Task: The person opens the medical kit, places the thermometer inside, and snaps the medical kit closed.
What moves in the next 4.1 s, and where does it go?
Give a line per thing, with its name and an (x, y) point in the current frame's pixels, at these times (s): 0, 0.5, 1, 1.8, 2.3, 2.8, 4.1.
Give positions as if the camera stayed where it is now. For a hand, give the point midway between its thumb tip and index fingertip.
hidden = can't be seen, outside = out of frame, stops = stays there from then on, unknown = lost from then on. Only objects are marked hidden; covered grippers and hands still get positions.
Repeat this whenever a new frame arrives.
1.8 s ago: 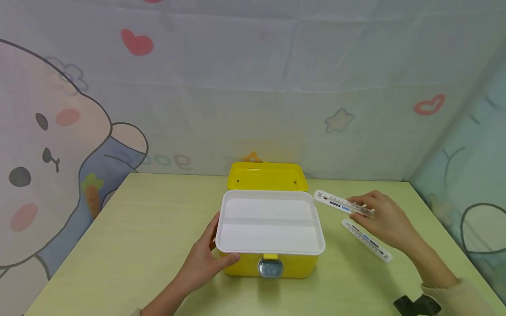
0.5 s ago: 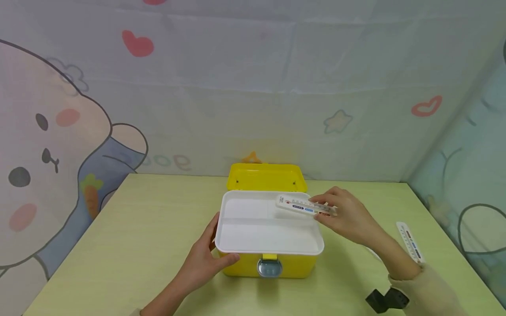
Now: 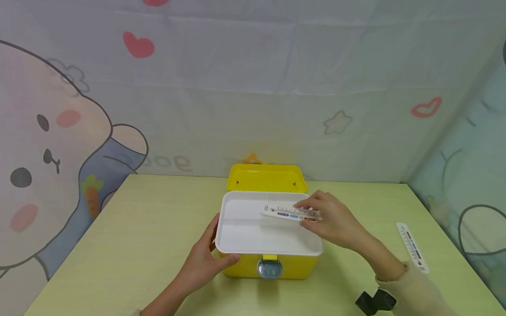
white thermometer: (292, 213) (283, 220) (275, 227) (267, 234) (264, 236) (266, 243) (266, 243)
right hand: (294, 215) (286, 220) (278, 226) (270, 231) (268, 233) (267, 232) (282, 216)

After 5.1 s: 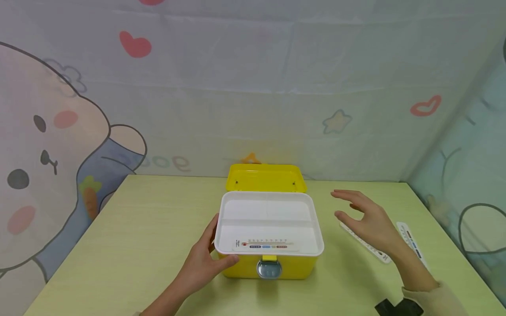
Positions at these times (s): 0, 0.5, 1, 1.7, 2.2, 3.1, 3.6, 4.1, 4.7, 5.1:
white thermometer: (365, 242) (365, 242) (365, 242) (365, 242) (365, 242) (365, 241) (365, 240) (366, 237) (367, 230) (366, 224)
right hand: (327, 201) (350, 202) (358, 208) (357, 218) (352, 226) (351, 232) (351, 233) (353, 230) (354, 224) (352, 219)

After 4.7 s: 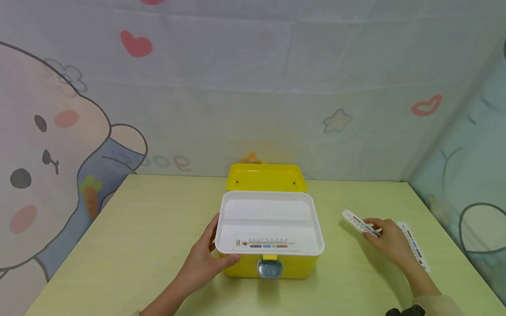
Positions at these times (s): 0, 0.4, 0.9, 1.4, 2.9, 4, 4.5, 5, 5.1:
white thermometer: (368, 229) (367, 224) (365, 215) (359, 207) (332, 200) (303, 204) (288, 211) (278, 216) (276, 218)
right hand: (354, 223) (353, 218) (353, 211) (348, 205) (323, 199) (297, 203) (283, 211) (273, 215) (272, 215)

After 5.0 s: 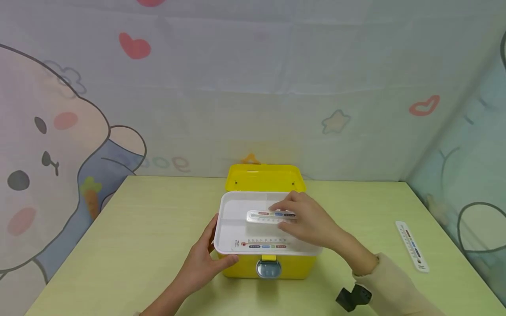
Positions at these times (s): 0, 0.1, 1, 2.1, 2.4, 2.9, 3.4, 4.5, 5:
white thermometer: (277, 217) (275, 219) (266, 225) (266, 231) stops
right hand: (272, 215) (271, 216) (262, 221) (260, 227) (260, 224) (260, 222) (260, 219) (306, 202) (334, 199)

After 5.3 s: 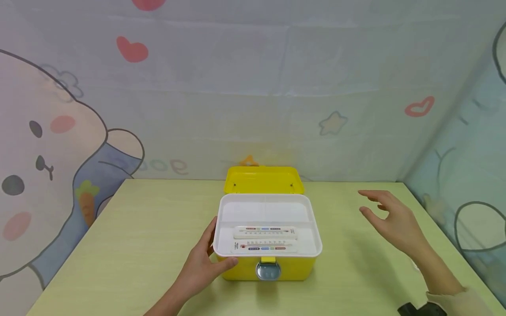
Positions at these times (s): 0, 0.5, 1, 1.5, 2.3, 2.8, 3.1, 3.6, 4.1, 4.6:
white thermometer: (410, 246) (410, 246) (410, 246) (410, 246) (410, 246) (411, 246) (411, 246) (410, 245) (407, 238) (398, 228)
right hand: (351, 198) (377, 197) (389, 205) (395, 213) (397, 226) (398, 231) (398, 234) (398, 235) (395, 229) (386, 223)

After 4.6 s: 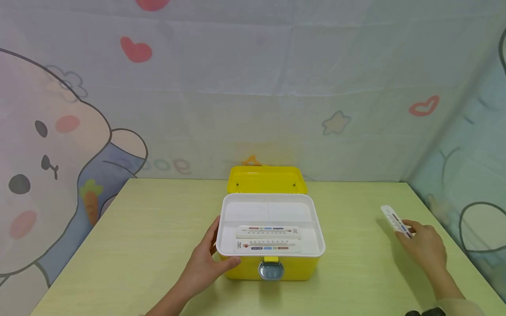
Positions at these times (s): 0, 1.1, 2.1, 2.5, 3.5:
white thermometer: (402, 228) (374, 210) (348, 206) (338, 208) (307, 219)
right hand: (390, 223) (364, 210) (341, 207) (332, 209) (304, 217)

